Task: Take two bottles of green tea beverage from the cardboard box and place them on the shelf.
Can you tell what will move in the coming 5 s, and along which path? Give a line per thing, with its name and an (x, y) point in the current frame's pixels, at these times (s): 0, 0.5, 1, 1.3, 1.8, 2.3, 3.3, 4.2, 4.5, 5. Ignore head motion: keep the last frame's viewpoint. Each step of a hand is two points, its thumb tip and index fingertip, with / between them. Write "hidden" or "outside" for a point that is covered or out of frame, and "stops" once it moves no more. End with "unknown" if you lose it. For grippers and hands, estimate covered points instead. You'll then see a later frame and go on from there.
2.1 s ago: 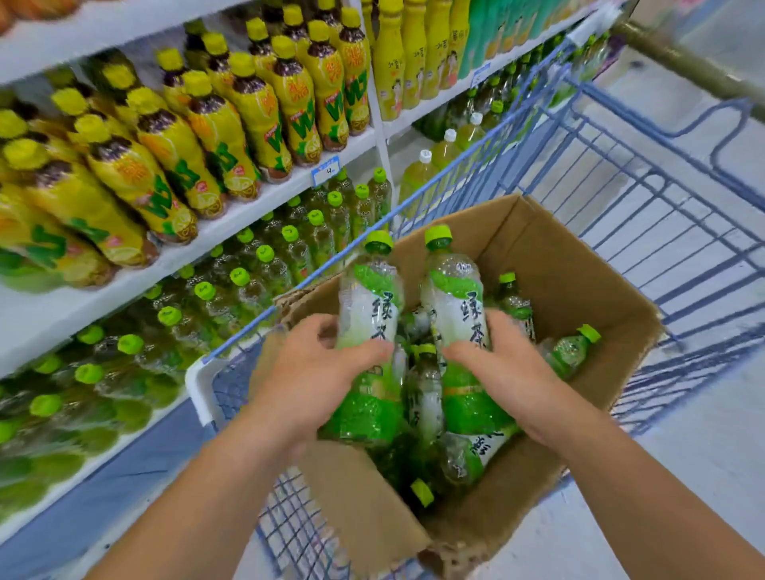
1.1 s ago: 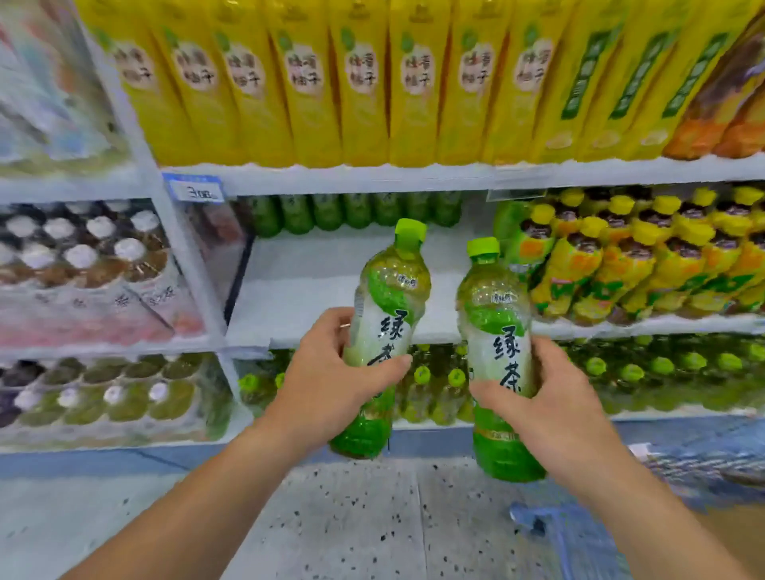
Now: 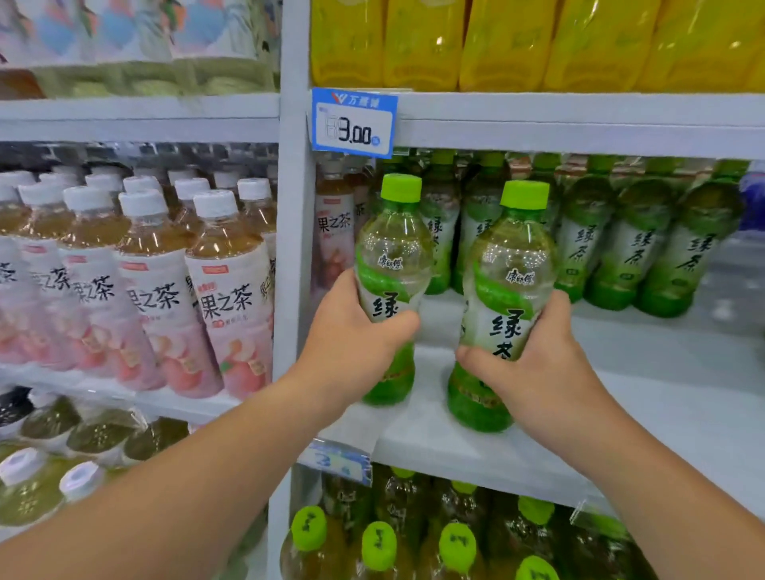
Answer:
green tea bottle: (390, 291) (388, 300) (383, 249) (383, 237) (382, 231) (383, 235) (376, 243) (401, 217) stops
green tea bottle: (502, 309) (501, 331) (457, 273) (443, 258) (432, 245) (432, 243) (426, 246) (451, 234) stops
left hand: (411, 316)/(399, 284) (416, 361)/(389, 332) (399, 306)/(375, 289) (393, 291)/(373, 274) (397, 285)/(383, 270) (396, 297)/(384, 285) (387, 303)/(390, 312) outside unknown
right hand: (455, 345)/(507, 297) (467, 389)/(479, 354) (437, 323)/(449, 295) (429, 302)/(444, 284) (418, 291)/(429, 274) (425, 294)/(430, 286) (440, 296)/(450, 298) outside unknown

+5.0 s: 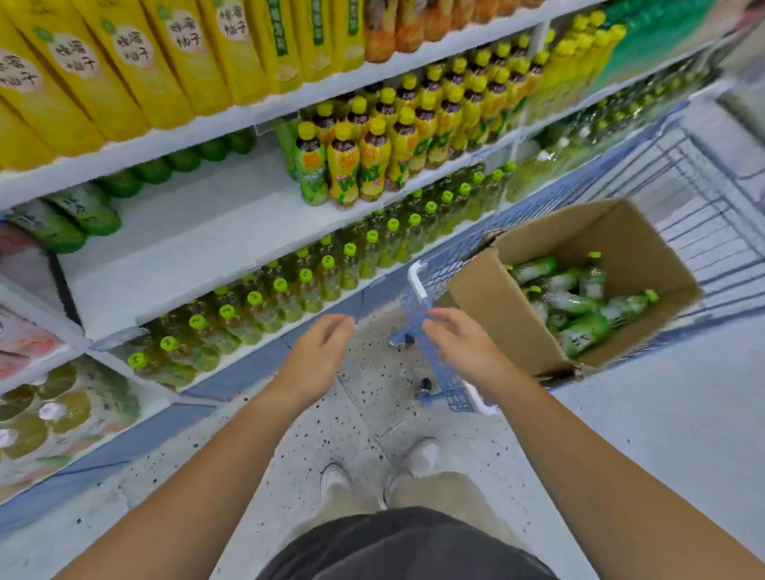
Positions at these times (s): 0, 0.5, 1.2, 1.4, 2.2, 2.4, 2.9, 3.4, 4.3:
green tea bottle: hidden hidden (538, 322) (538, 322) (549, 316) (552, 313) (563, 276) (559, 269) (447, 218)
green tea bottle: (624, 309) (624, 309) (624, 309) (624, 309) (607, 308) (603, 290) (600, 270) (604, 269) (515, 219)
left hand: (352, 316)/(353, 314) (522, 267)/(514, 269) (567, 277)/(540, 283) (557, 301)/(528, 300) (560, 331)/(539, 310) (567, 322)/(547, 306) (581, 274)/(565, 266) (577, 271)/(557, 249) (469, 229)/(430, 200)
right hand: (425, 319)/(427, 312) (575, 282)/(566, 280) (624, 297)/(626, 311) (625, 298)/(632, 309) (602, 296)/(625, 299) (590, 287)/(616, 279) (589, 264)/(597, 259) (600, 256)/(580, 264) (503, 218)/(495, 199)

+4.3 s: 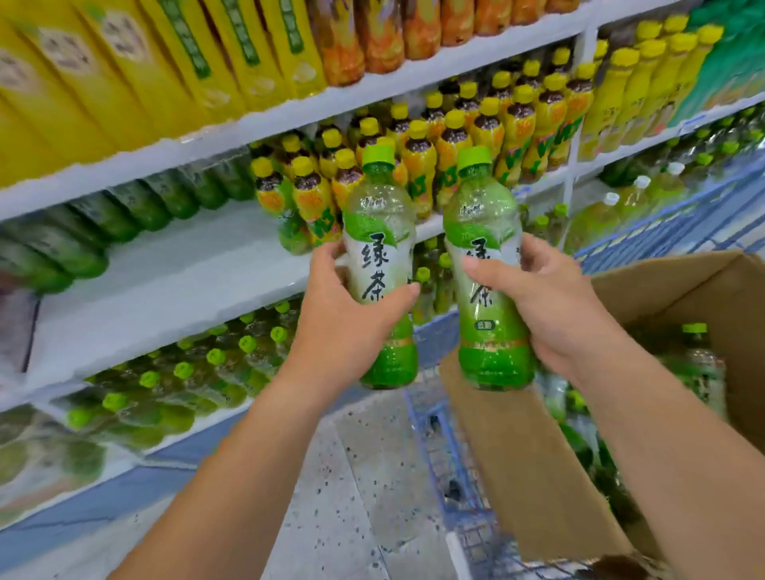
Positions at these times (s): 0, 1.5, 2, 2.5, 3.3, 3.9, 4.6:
green tea bottle: (380, 269) (105, 267) (118, 252) (108, 216) (107, 206) (106, 206) (111, 200)
green tea bottle: (486, 273) (138, 253) (148, 248) (137, 215) (128, 201) stops
left hand: (406, 287)/(348, 241) (117, 281)/(72, 268) (141, 300)/(109, 283) (131, 269)/(113, 260) (124, 255)/(108, 256) (120, 254)/(116, 268) (117, 256)/(114, 267)
right hand: (456, 269)/(458, 241) (148, 271)/(138, 243) (163, 293)/(167, 271) (153, 260)/(161, 240) (150, 245)/(152, 224) stops

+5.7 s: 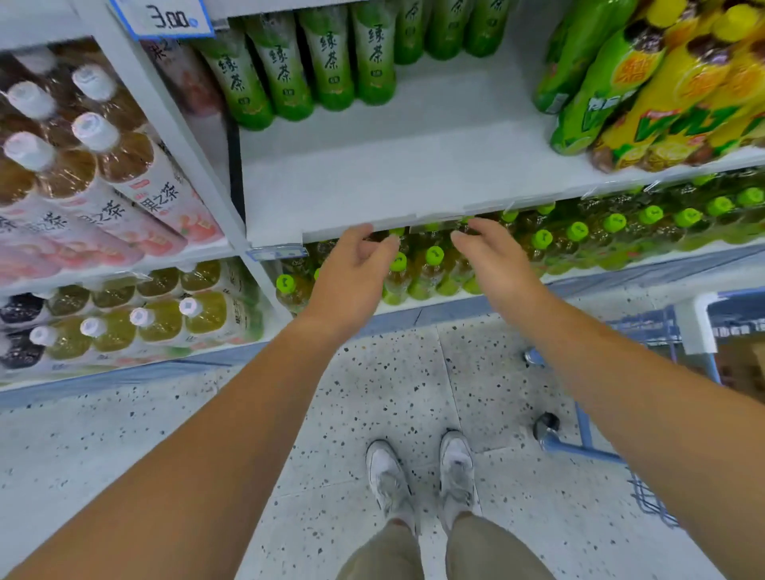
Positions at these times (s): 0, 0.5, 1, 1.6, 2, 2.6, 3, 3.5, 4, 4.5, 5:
left hand: (394, 234)/(378, 224) (525, 346)/(501, 329) outside outside outside outside outside outside outside outside outside
right hand: (455, 230)/(466, 217) (637, 372)/(628, 338) outside outside outside outside outside outside outside outside outside

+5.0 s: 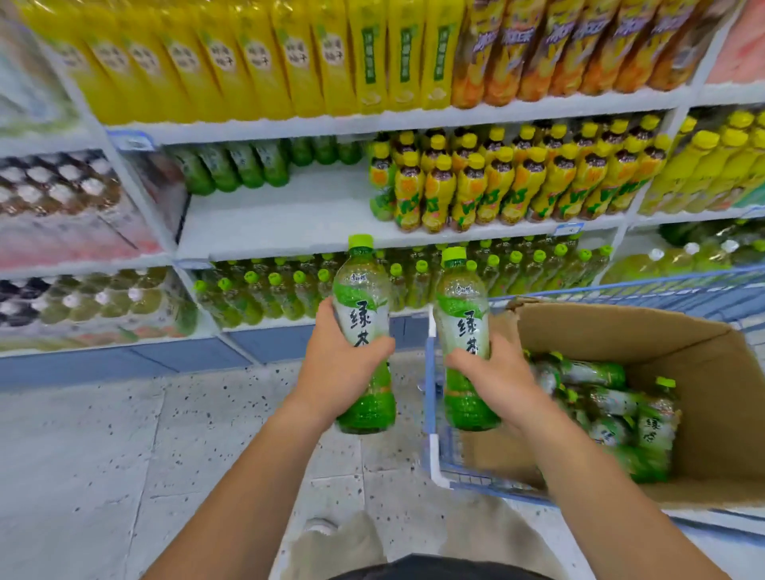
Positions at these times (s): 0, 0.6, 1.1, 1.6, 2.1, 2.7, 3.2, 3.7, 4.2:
green tea bottle: (363, 335) (135, 292) (224, 213) (265, 184) (269, 202) (270, 202) (282, 179) (288, 160) (289, 156)
green tea bottle: (464, 338) (249, 257) (288, 206) (307, 187) (308, 201) (311, 200) (316, 175) (318, 156) (317, 152)
left hand: (391, 339)/(364, 305) (192, 304)/(159, 263) (257, 231)/(233, 204) (286, 197)/(266, 171) (291, 213)/(275, 188) (290, 222)/(280, 203) (301, 200)/(290, 183) (304, 175)/(290, 171) (302, 172)/(291, 170)
right hand: (446, 355)/(456, 346) (254, 280)/(270, 274) (287, 226)/(300, 221) (306, 205)/(316, 196) (307, 211)/(315, 199) (314, 223)/(320, 202) (318, 197)/(322, 182) (320, 177)/(324, 168) (323, 175)/(324, 170)

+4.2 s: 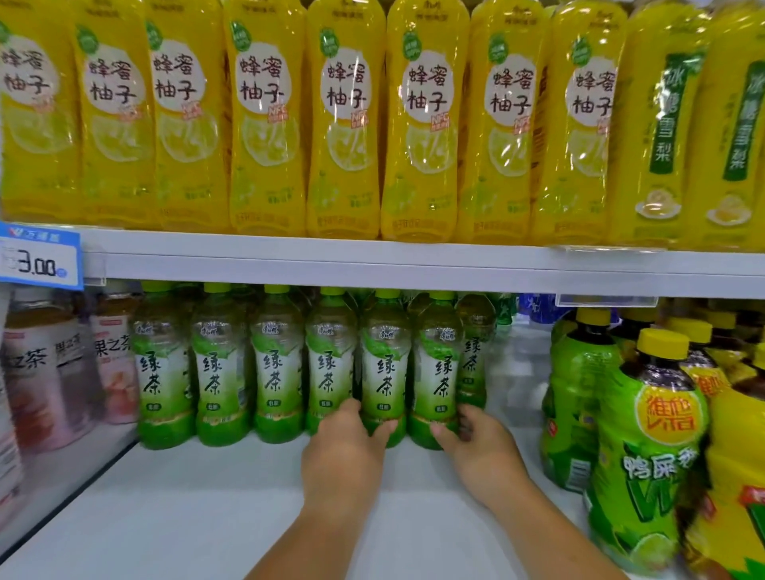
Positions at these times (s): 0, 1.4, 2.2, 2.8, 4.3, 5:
left hand: (394, 413)/(367, 408) (375, 406)/(360, 404) (324, 537)/(322, 534) unknown
right hand: (428, 428)/(431, 418) (430, 423)/(441, 423) (481, 553)/(483, 552) unknown

